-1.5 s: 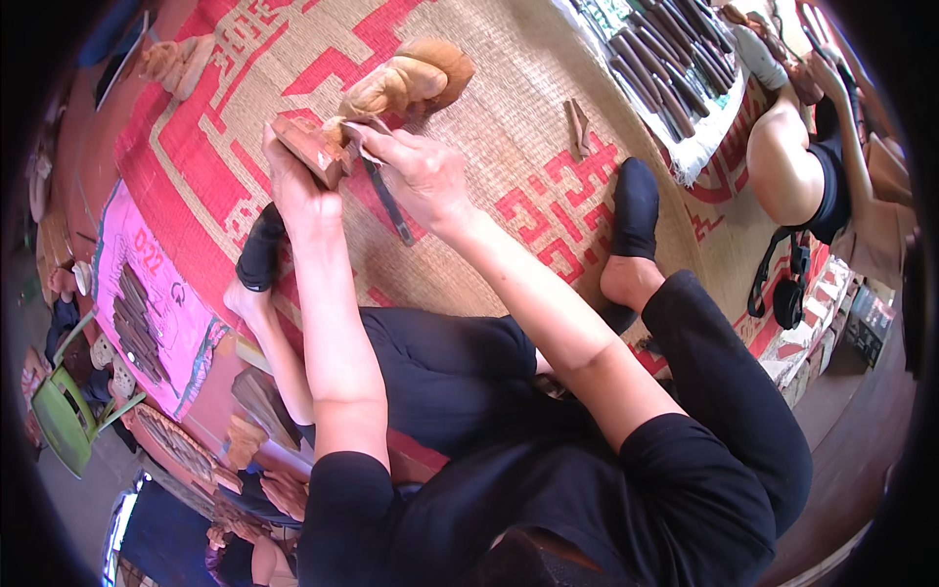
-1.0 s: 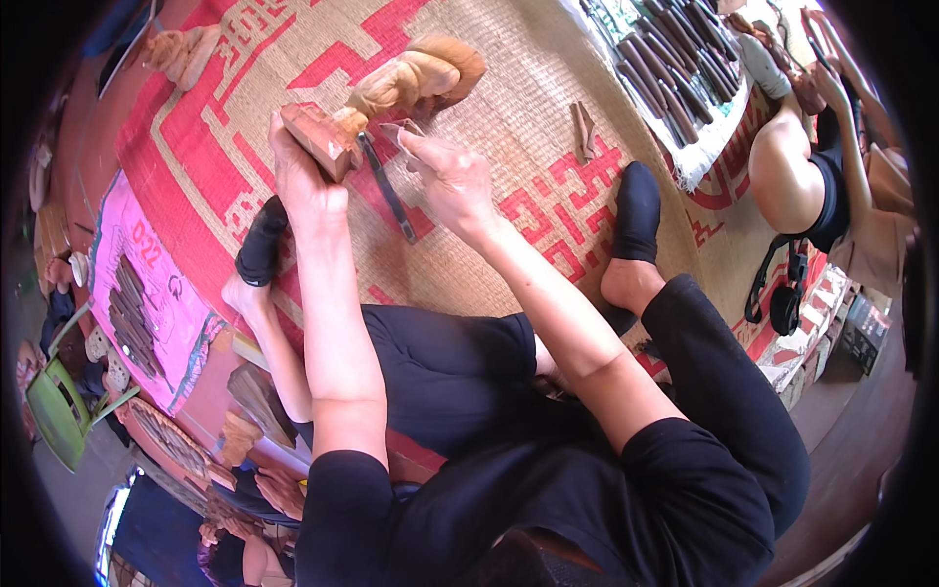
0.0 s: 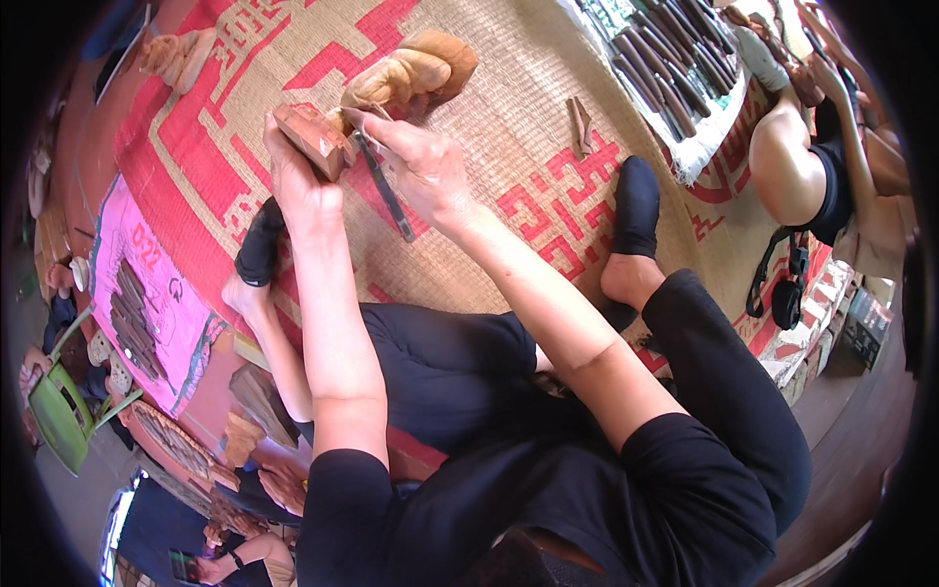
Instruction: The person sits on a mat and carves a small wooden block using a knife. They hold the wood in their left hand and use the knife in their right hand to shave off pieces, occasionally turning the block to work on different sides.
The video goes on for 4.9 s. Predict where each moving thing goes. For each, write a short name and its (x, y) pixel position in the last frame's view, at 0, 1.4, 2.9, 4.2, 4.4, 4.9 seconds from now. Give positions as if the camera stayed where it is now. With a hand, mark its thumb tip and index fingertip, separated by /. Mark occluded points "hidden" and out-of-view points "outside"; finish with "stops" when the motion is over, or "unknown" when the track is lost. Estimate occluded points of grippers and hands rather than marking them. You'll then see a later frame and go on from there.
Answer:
folded piece of sandpaper: (362, 119) (387, 121) (381, 146) (396, 113) (357, 103) (341, 133)
right hand: (380, 145)/(360, 119) (401, 153)/(384, 123) (394, 173)/(377, 149) (395, 151)/(391, 130) (370, 135)/(360, 113) (368, 165)/(346, 142)

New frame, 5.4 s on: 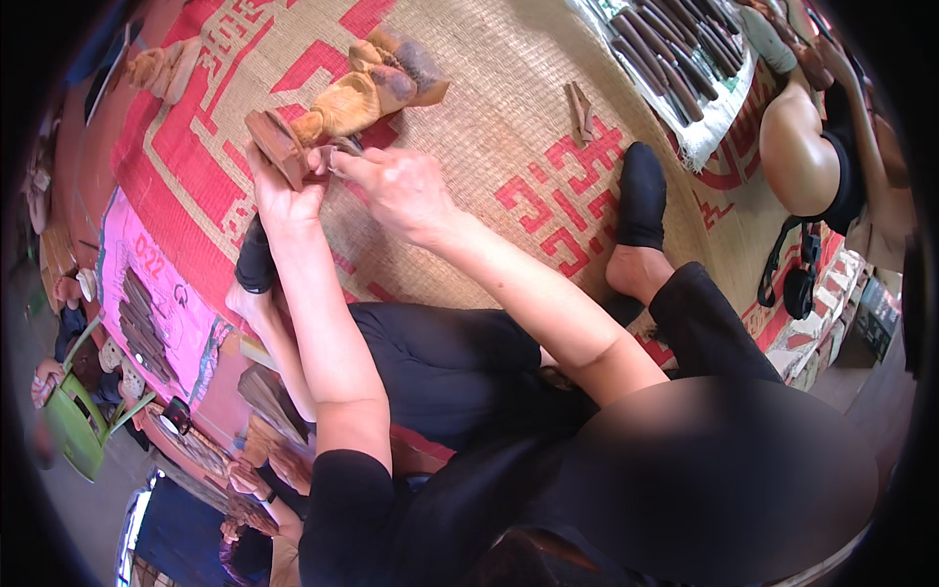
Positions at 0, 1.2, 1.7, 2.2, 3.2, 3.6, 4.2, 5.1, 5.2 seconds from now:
carved wooden figurine with block base: (348, 104) (373, 110) (350, 113) (351, 106) stops
folded piece of sandpaper: (337, 153) (354, 114) (340, 140) (343, 157) (333, 120) (336, 126) (315, 112) (338, 136) (351, 143)
right hand: (363, 175)/(338, 157) (364, 142)/(363, 128) (352, 159)/(343, 141) (366, 179)/(349, 165) (355, 151)/(338, 129) (363, 156)/(341, 131) (342, 142)/(326, 125) (366, 154)/(340, 132) (377, 159)/(352, 135)

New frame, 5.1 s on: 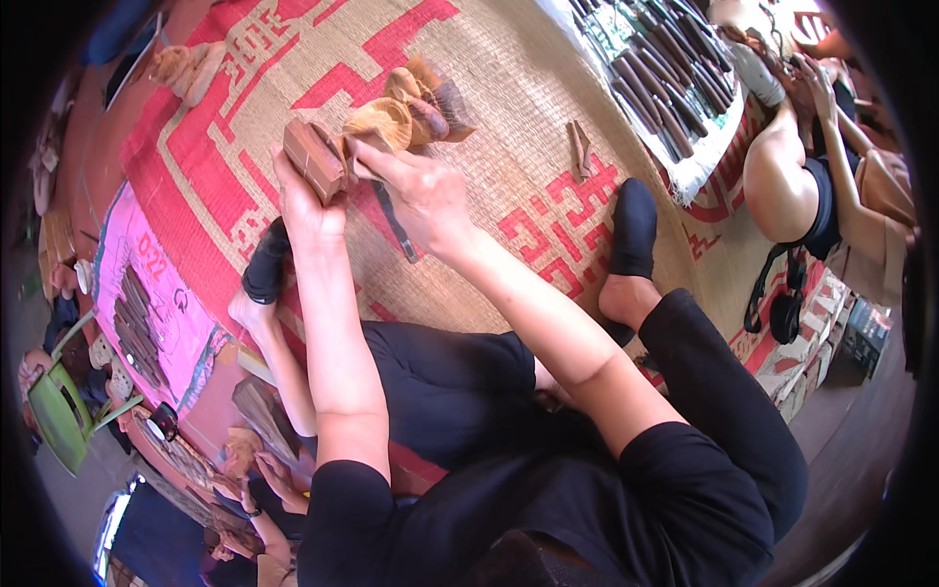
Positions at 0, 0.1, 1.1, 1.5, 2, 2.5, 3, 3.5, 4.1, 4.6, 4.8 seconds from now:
folded piece of sandpaper: (362, 150) (374, 158) (361, 129) (382, 132) (393, 119) (354, 122) (358, 129) (387, 132) (379, 102) (414, 130) (424, 149)
right hand: (387, 170)/(366, 146) (396, 176)/(375, 151) (402, 146)/(373, 128) (407, 148)/(385, 123) (412, 149)/(390, 120) (391, 150)/(369, 121) (403, 150)/(377, 126) (413, 141)/(391, 117) (397, 140)/(375, 109) (427, 164)/(413, 134) (431, 181)/(425, 150)

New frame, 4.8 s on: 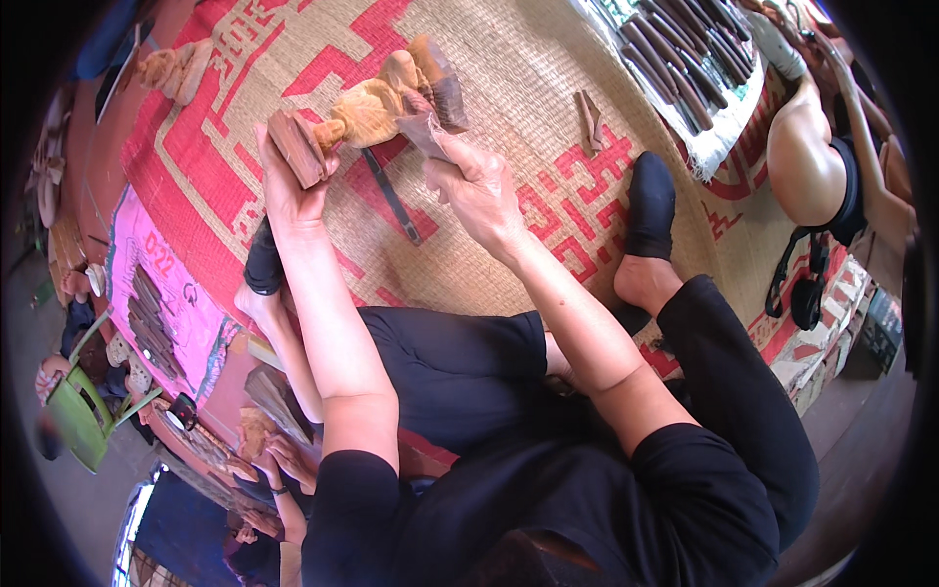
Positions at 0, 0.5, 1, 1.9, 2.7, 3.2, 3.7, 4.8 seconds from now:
folded piece of sandpaper: (420, 134) (331, 139) (334, 107) (320, 107) (309, 130) (332, 136) (317, 133) (318, 126)
left hand: (255, 127)/(295, 119) (255, 128)/(294, 122) (252, 134)/(298, 123) (259, 129)/(292, 111) (258, 147)/(291, 128) (267, 147)/(300, 127) (266, 148)/(293, 127) (272, 141)/(302, 121)
right hand: (429, 167)/(421, 135) (355, 168)/(332, 139) (354, 126)/(341, 130) (338, 132)/(328, 110) (324, 164)/(320, 132) (347, 142)/(345, 125) (338, 160)/(335, 147) (338, 143)/(337, 127)

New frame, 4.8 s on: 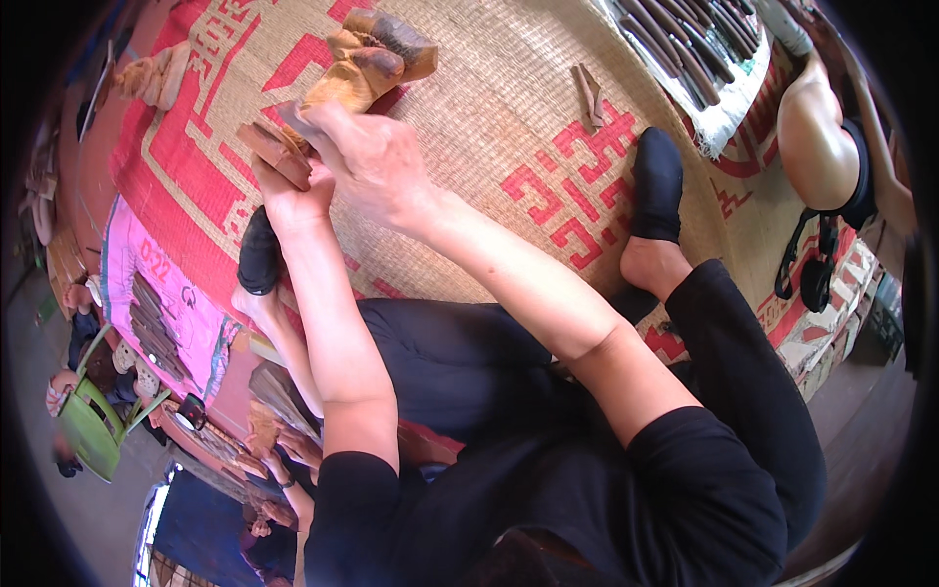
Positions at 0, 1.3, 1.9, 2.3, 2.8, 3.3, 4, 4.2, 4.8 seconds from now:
folded piece of sandpaper: (296, 119) (302, 140) (345, 166) (325, 152) (323, 126) (304, 116) (342, 147) (314, 130) (345, 118)
left hand: (256, 136)/(285, 113) (255, 143)/(286, 121) (251, 136)/(281, 115) (252, 134)/(277, 117) (238, 151)/(264, 123) (252, 140)/(275, 117) stops
right hand: (319, 135)/(317, 118) (329, 161)/(318, 143) (349, 177)/(352, 154) (346, 166)/(343, 151) (322, 156)/(321, 131) (327, 141)/(335, 126) (349, 164)/(359, 155) (328, 149)/(337, 136) (345, 141)/(358, 131)

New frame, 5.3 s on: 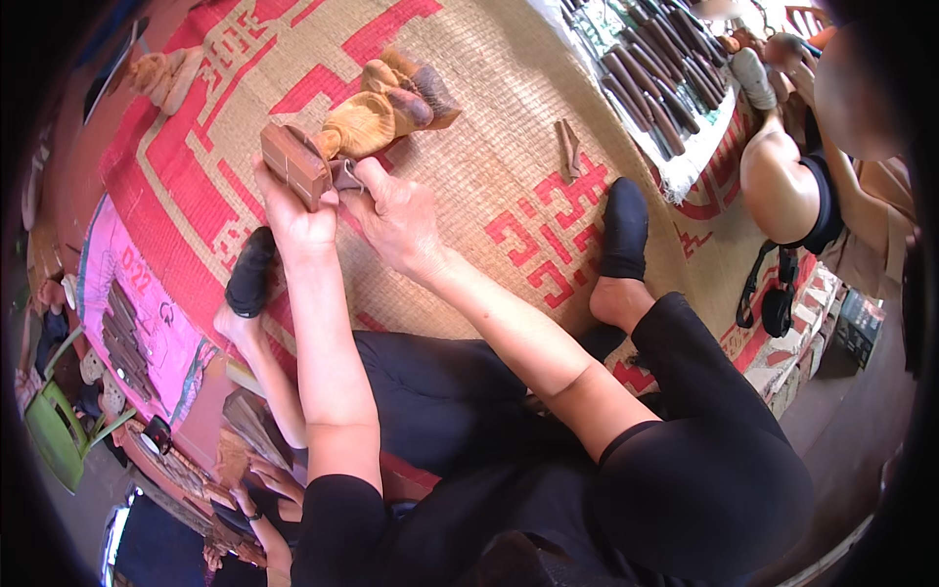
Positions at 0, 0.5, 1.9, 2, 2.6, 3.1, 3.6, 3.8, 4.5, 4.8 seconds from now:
carved wooden figurine with block base: (359, 125) (362, 115) (361, 130) (360, 128) (352, 117) (343, 125) (346, 127) (348, 128) (347, 128) (340, 131)
folded piece of sandpaper: (346, 175) (334, 128) (339, 170) (346, 173) (326, 138) (303, 152) (319, 174) (344, 173) (329, 184) (374, 198)
left hand: (256, 160)/(285, 136) (252, 151)/(284, 137) (246, 150)/(292, 145) (247, 150)/(287, 145) (243, 152)/(276, 145) (237, 168)/(268, 151) (245, 154)/(276, 148) (244, 153)/(275, 144) (243, 151)/(276, 145) (239, 160)/(269, 148)
right hand: (342, 194)/(359, 183) (346, 146)/(356, 132) (353, 187)/(362, 182) (366, 188)/(375, 181) (339, 155)/(355, 148) (326, 175)/(327, 161) (341, 186)/(343, 179) (354, 181)/(361, 177) (348, 194)/(350, 188) (385, 211)/(399, 207)

